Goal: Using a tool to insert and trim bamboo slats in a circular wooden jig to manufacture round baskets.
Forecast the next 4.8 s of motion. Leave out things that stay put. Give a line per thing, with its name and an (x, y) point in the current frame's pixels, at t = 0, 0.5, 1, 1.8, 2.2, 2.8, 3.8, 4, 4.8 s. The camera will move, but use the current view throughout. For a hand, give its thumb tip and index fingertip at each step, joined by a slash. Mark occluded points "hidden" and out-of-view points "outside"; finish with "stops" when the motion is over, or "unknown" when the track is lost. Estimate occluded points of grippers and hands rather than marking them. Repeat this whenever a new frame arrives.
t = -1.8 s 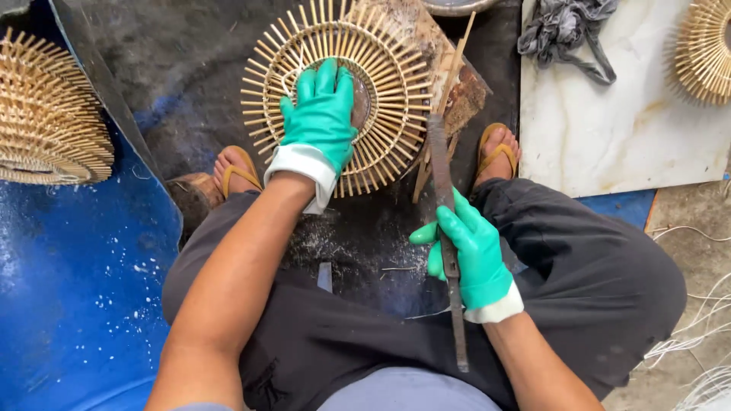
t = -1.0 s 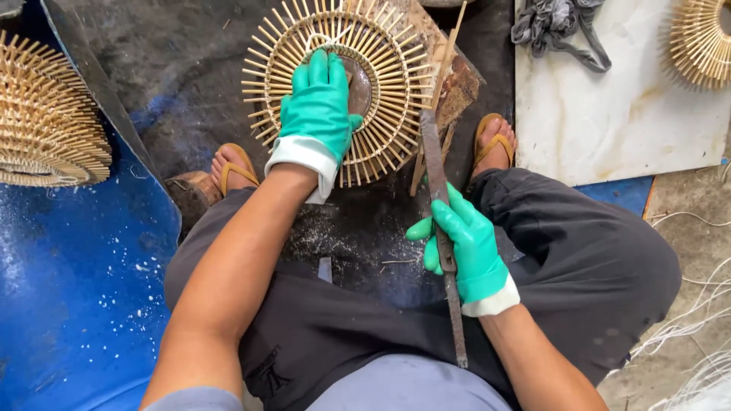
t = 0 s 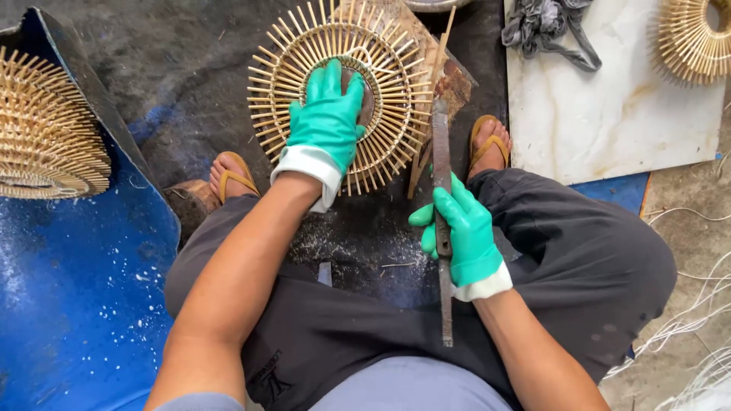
round spoked bamboo basket frame: (342, 97) (335, 99) (325, 96) (302, 112) (299, 118) (293, 105) (304, 108) (305, 108) (304, 98)
long dark metal blade: (443, 219) (451, 109) (422, 99) stops
round wooden jig: (351, 99) (342, 103) (336, 105) (325, 121) (326, 133) (328, 121) (329, 121) (333, 120) (331, 111)
left hand: (358, 128)/(354, 77) (340, 118)/(331, 75) (292, 112)/(250, 53) (330, 136)/(306, 90) (327, 137)/(275, 68) (309, 124)/(275, 82) (303, 120)/(307, 86) (302, 120)/(309, 87) (303, 118)/(296, 82)
right hand: (437, 192)/(431, 167) (446, 125)/(477, 87) (470, 80)/(477, 74) (389, 95)/(415, 94) (355, 75)/(388, 79) (346, 48)/(379, 51) (361, 107)/(375, 136) (366, 99)/(384, 125) (409, 46)/(418, 73)

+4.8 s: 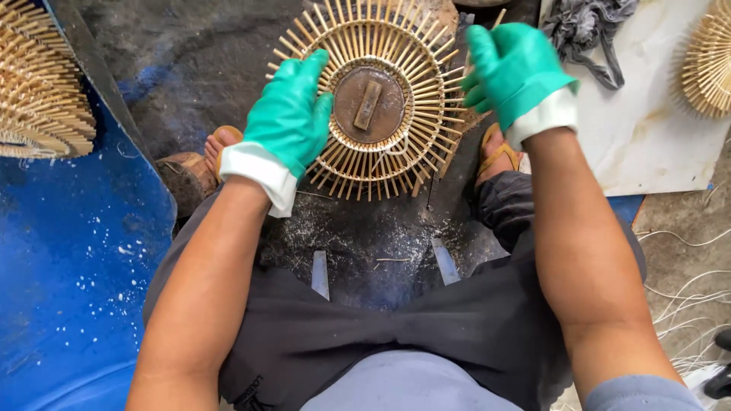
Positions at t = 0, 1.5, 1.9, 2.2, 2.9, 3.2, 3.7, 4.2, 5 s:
round spoked bamboo basket frame: (368, 97) (410, 80) (563, 138) (587, 179) stops
long dark metal blade: (448, 120) hidden (495, 43) (370, 66) (416, 63) (410, 65) (428, 58) (419, 63) (426, 67)
long thin bamboo stick: (493, 25) (478, 68) (542, 62) (366, 52) (391, 87) (414, 91) (425, 85) (430, 95) (445, 106)
round wooden jig: (368, 104) (392, 89) (397, 120) stops
left hand: (330, 104)/(327, 63) (400, 135)/(373, 45) (402, 85)/outside (281, 9)/(285, 12) (333, 43)/(331, 38) (330, 40)/(334, 33) (322, 40)/(333, 28) (345, 60)/(339, 36) (362, 73)/(364, 55)
right hand: (462, 44)/(463, 73) (464, 108)/(484, 89) (480, 109)/(487, 74) (403, 133)/(403, 130) (414, 105)/(405, 89) (405, 107)/(398, 100) (422, 95)/(422, 90) (417, 96)/(430, 93) (428, 99)/(433, 91)

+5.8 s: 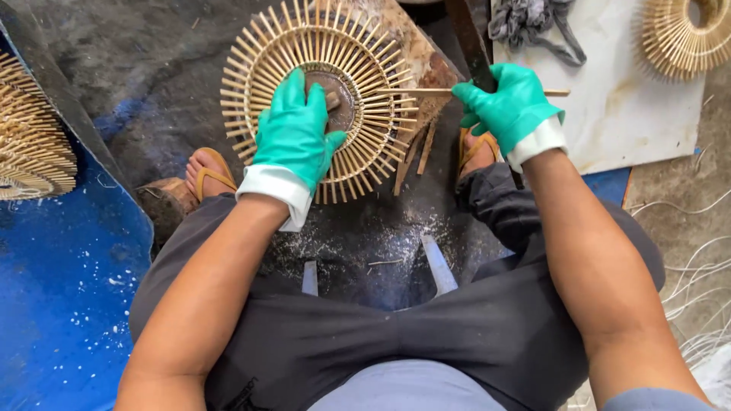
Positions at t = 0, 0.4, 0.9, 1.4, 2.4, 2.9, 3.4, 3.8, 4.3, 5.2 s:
round spoked bamboo basket frame: (320, 100) (323, 102) (319, 99) (314, 97) (304, 104) (311, 105) (307, 109) (301, 111) (302, 107) (316, 91)
long dark metal blade: (485, 78) (458, 84) (461, 83) (481, 72) (466, 158) (420, 215) (419, 215) (450, 197) (453, 87) (461, 75)
long thin bamboo stick: (468, 92) (453, 107) (453, 99) (471, 88) (442, 151) (400, 200) (394, 205) (423, 176) (445, 115) (454, 93)
left hand: (343, 141)/(321, 90) (342, 143)/(322, 94) (346, 141)/(319, 82) (342, 138)/(320, 81) (340, 137)/(325, 82) (340, 135)/(328, 81) (340, 137)/(329, 84) (339, 134)/(328, 85) (341, 138)/(317, 77) (342, 131)/(320, 68)
right hand: (457, 90)/(467, 89) (440, 101)/(454, 92) (440, 98)/(452, 91) (453, 87)/(465, 83) (456, 146)/(440, 161) (406, 205)/(394, 216) (407, 205)/(395, 218) (431, 177)/(423, 192) (434, 105)/(449, 103) (439, 87)/(454, 83)

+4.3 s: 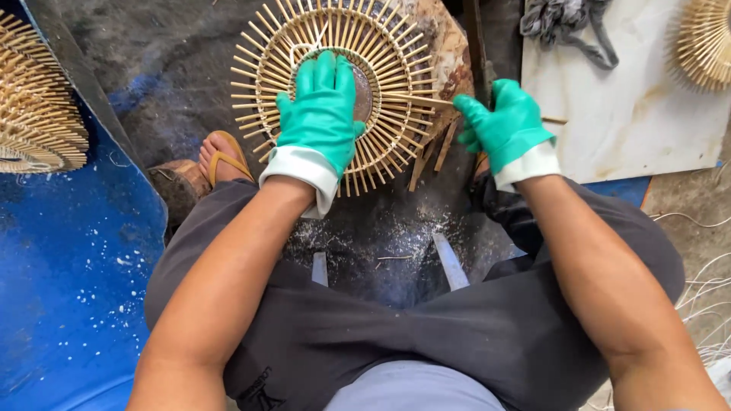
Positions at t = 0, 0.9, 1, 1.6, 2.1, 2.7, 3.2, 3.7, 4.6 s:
round spoked bamboo basket frame: (335, 91) (341, 82) (338, 83) (338, 85) (336, 89) (344, 80) (347, 79) (344, 83) (350, 86)
long dark metal blade: (482, 80) (491, 67) (500, 59) (483, 180) (454, 219) (492, 80) (523, 78) (499, 86) (517, 71)
long thin bamboo stick: (471, 108) (483, 86) (485, 84) (453, 161) (426, 204) (479, 104) (508, 94) (482, 105) (504, 88)
round wooden jig: (348, 94) (353, 83) (352, 85) (351, 88) (351, 92) (358, 81) (361, 80) (362, 84) (364, 87)
left hand: (361, 127)/(341, 60) (363, 119)/(345, 52) (362, 118)/(348, 49) (365, 119)/(347, 54) (361, 120)/(348, 54) (365, 119)/(350, 47) (360, 111)/(352, 47) (363, 119)/(351, 47) (373, 123)/(357, 58)
right hand: (461, 97)/(475, 96) (467, 78)/(483, 76) (473, 76)/(489, 75) (463, 152)/(458, 172) (443, 191)/(433, 211) (468, 98)/(481, 100) (493, 87)/(502, 92) (474, 94)/(483, 96) (487, 81)/(498, 86)

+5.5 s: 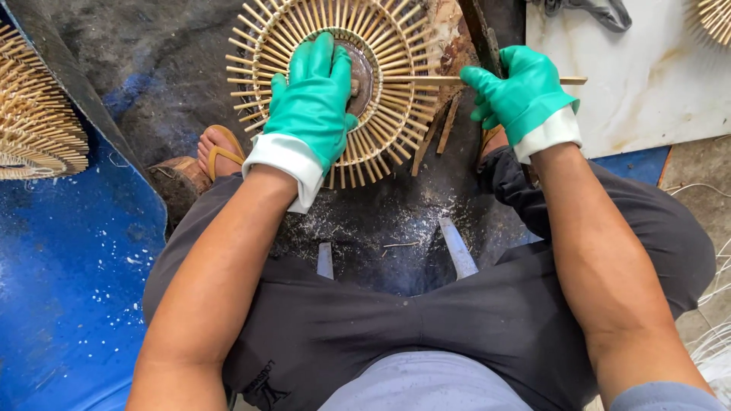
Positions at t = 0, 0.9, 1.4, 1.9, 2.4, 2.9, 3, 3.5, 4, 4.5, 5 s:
long dark metal blade: (491, 59) (594, 58) (577, 82) (530, 38) (501, 45) (491, 51) (495, 48) (519, 33) (528, 61) outside (501, 43)
long thin bamboo stick: (482, 80) (494, 75) (450, 92) (505, 64) (481, 77) (475, 81) (479, 78) (486, 62) (456, 65) (478, 32) (474, 81)
left hand: (353, 121)/(339, 50) (351, 119)/(338, 55) (347, 125)/(344, 63) (354, 117)/(331, 47) (334, 111)/(342, 51) (345, 116)/(331, 46) (344, 117)/(331, 47) (342, 113)/(341, 45) (341, 108)/(344, 50) (331, 106)/(342, 57) (343, 115)/(335, 46)
right hand: (468, 69)/(480, 67) (508, 54)/(495, 49) (447, 88)/(442, 79) (484, 48)/(497, 48) (462, 69)/(475, 63) (455, 71)/(471, 69) (460, 68)/(474, 64) (478, 48)/(491, 52) (449, 60)/(442, 58) (484, 23)/(485, 22) (460, 68)/(472, 67)

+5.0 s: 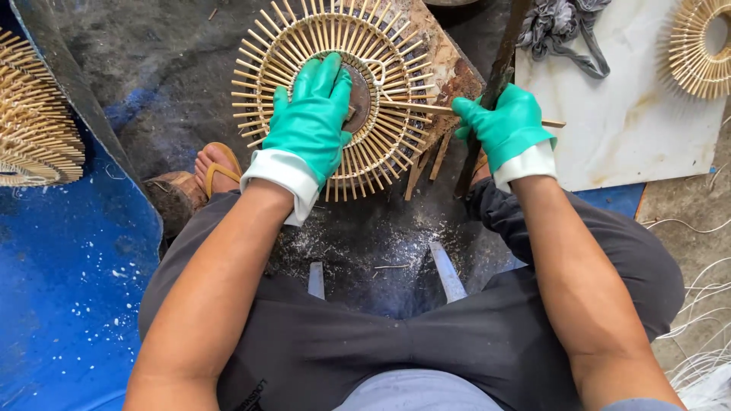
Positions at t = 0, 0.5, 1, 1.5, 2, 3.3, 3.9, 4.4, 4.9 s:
round spoked bamboo basket frame: (335, 98) (338, 98) (335, 102) (350, 108) (349, 114) (318, 90) (331, 104) (339, 104) (339, 112)
long dark metal blade: (497, 82) (524, 78) (509, 83) (515, 80) (470, 77) (665, 93) (462, 56) (464, 57) (454, 102)
long thin bamboo stick: (468, 113) (495, 102) (473, 108) (462, 92) hidden (442, 120) stops
round wooden jig: (347, 99) (351, 100) (348, 105) (353, 113) (353, 121) (348, 101) (348, 101) (348, 101) (353, 106)
left hand: (348, 137)/(345, 74) (352, 135)/(346, 75) (344, 137)/(345, 76) (258, 114)/(257, 88) (285, 136)/(279, 105) (211, 151)/(192, 122) (259, 143)/(256, 128) (274, 136)/(269, 121) (371, 134)/(348, 73)
right hand: (459, 101)/(470, 101) (483, 90)/(493, 96) (471, 99)/(480, 99) (476, 91)/(481, 100) (442, 100)/(456, 112) (626, 83)/(591, 104) (430, 67)/(429, 67) (432, 76)/(436, 74) (429, 101)/(431, 96)

